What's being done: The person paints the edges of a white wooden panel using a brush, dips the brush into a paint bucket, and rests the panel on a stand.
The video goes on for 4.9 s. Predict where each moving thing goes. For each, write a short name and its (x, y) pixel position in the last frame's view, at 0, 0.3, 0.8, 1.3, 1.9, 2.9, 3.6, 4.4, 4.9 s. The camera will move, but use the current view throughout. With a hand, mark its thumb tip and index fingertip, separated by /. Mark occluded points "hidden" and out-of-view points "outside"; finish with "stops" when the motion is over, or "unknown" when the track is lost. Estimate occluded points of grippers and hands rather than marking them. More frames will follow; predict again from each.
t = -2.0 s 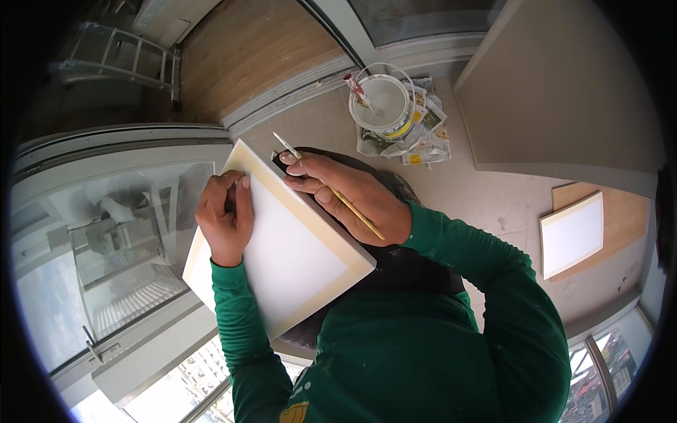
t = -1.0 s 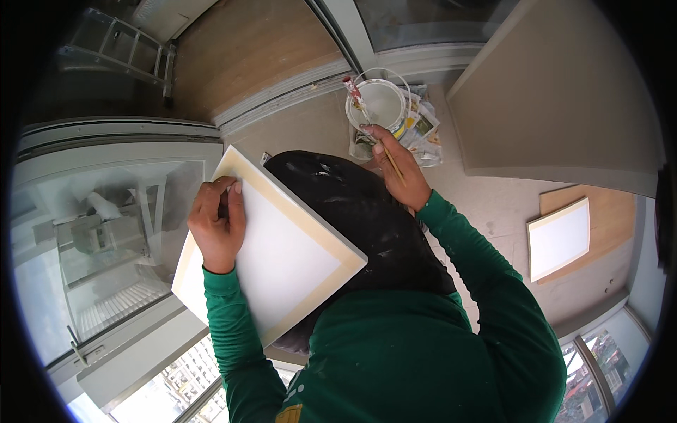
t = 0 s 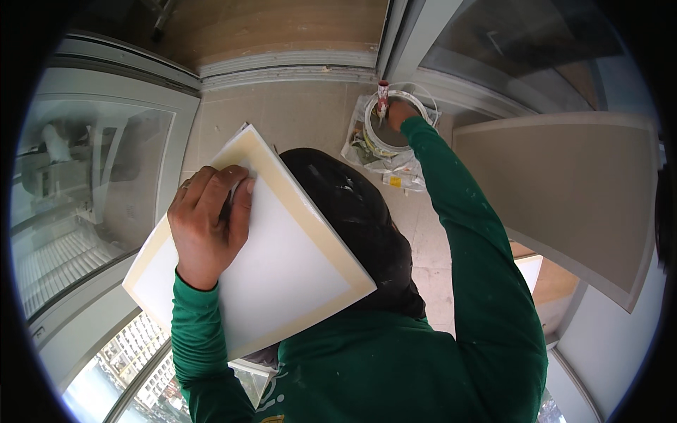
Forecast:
thin wooden paintbrush: hidden hidden (403, 102) (448, 134) (446, 147) (457, 243) (455, 241) (454, 243) (449, 232)
left hand: (243, 182)/(239, 175) (240, 183)/(237, 178) (238, 183)/(238, 177) (274, 170)/(273, 162) (267, 171)/(266, 164) (270, 173)/(268, 163) stops
right hand: (391, 121)/(392, 116) (392, 122)/(393, 118) (399, 116)/(401, 115) (439, 133)/(437, 129) (433, 146)/(433, 143) (427, 248)/(424, 248) (425, 246)/(424, 241) (423, 249)/(420, 246) (417, 233)/(415, 230)

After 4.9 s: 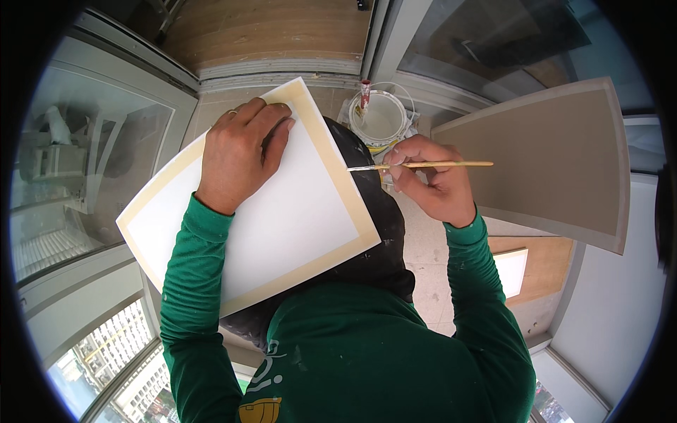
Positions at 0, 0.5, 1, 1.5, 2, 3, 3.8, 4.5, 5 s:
thin wooden paintbrush: (421, 165) (426, 174) (417, 162) (419, 163) (419, 169) (419, 170) (408, 138) (422, 183) (432, 184)
right hand: (396, 170)/(394, 164) (398, 183)/(399, 177) (389, 165)/(390, 157) (390, 169)/(390, 163) (390, 175)/(391, 167) (390, 176)/(390, 168) (378, 143)/(379, 135) (396, 189)/(396, 181) (408, 188)/(407, 181)

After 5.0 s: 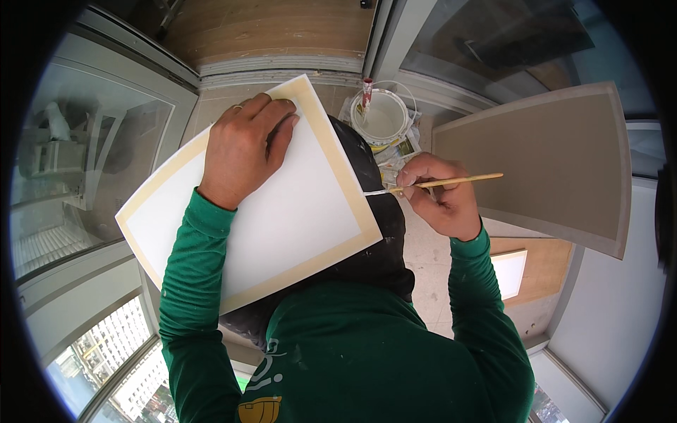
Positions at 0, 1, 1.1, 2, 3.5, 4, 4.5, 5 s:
white panel with taped border: (254, 196) (253, 187) (253, 184) (252, 182) (247, 195) (246, 202) (269, 192) (266, 193)
thin wooden paintbrush: (434, 184) hidden hidden hidden (423, 153) (438, 159) (453, 219) (450, 222)
left hand: (288, 120)/(287, 111) (290, 120)/(289, 110) (291, 119)/(291, 109) (291, 120)/(292, 109) (303, 121)/(302, 114) (298, 115)/(296, 109) (312, 109)/(312, 102) (294, 113)/(297, 106)
right hand: (409, 188)/(409, 181) (374, 116)/(377, 123) (374, 118)/(377, 123) (370, 125)/(375, 128) (426, 152)/(419, 140) (442, 162)/(433, 145) (436, 220)/(436, 214) (424, 228)/(421, 220)

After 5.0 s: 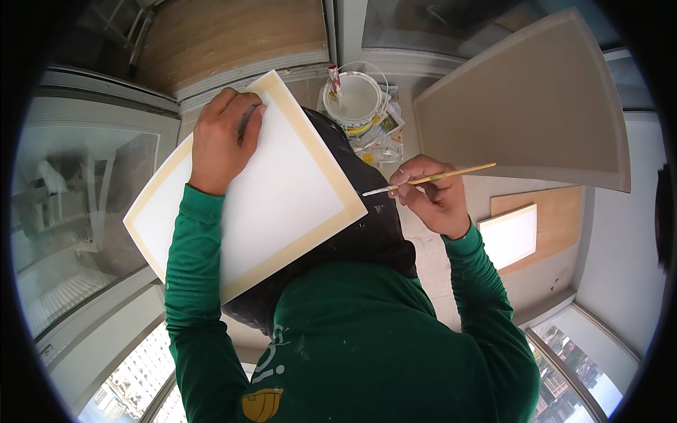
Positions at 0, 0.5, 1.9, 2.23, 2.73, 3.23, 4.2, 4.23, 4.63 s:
thin wooden paintbrush: (429, 179) (423, 180) (422, 181) (412, 168) (415, 169) (414, 171) (407, 154) (408, 156) (402, 142)
right hand: (405, 191)/(398, 182) (396, 195)/(390, 188) (394, 193)/(389, 187) (381, 176)/(377, 168) (383, 175)/(380, 169) (383, 181)/(378, 173) (373, 160)/(369, 153) (375, 162)/(371, 155) (369, 148)/(366, 142)

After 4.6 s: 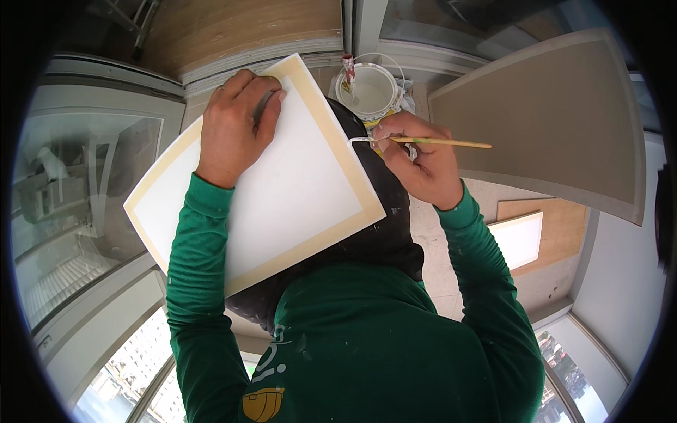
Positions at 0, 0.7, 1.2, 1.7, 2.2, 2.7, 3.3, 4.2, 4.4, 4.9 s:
thin wooden paintbrush: (421, 141) (434, 185) (438, 201) (439, 193) (440, 211) (441, 214) (442, 212) (438, 195) (429, 180) (430, 177)
right hand: (385, 144)/(383, 138) (402, 189)/(398, 180) (410, 208)/(407, 202) (410, 204)/(406, 196) (415, 215)/(409, 210) (415, 218)/(411, 212) (418, 218)/(412, 211) (407, 199)/(404, 193) (399, 182)/(396, 175) (399, 186)/(396, 176)

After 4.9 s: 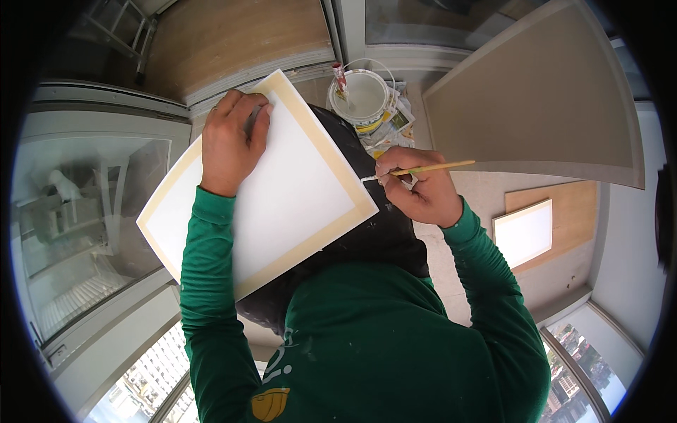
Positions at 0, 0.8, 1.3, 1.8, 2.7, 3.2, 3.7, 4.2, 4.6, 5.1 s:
white panel with taped border: (258, 189) (256, 189) (243, 197) (236, 209) (240, 205) (248, 199) (246, 198) (198, 212) (165, 183) (179, 189)
thin wooden paintbrush: (418, 170) (414, 148) (407, 121) (377, 129) (416, 156) (380, 107) (347, 91) (342, 74) outside (334, 26)
left hand: (265, 111)/(263, 105) (264, 108)/(264, 104) (268, 112)/(265, 106) (237, 102)/(238, 101) (195, 150)/(178, 129) (141, 228)/(133, 228) (166, 232)/(173, 225) (136, 271)/(131, 257) (136, 289)/(118, 271) (140, 286)/(124, 263)
right hand: (389, 182)/(384, 172) (382, 154)/(378, 145) (380, 130)/(374, 127) (355, 123)/(343, 104) (396, 157)/(389, 121) (340, 115)/(348, 83) (314, 116)/(325, 75) (298, 117)/(308, 51) (270, 71)/outside (288, 97)/(287, 5)

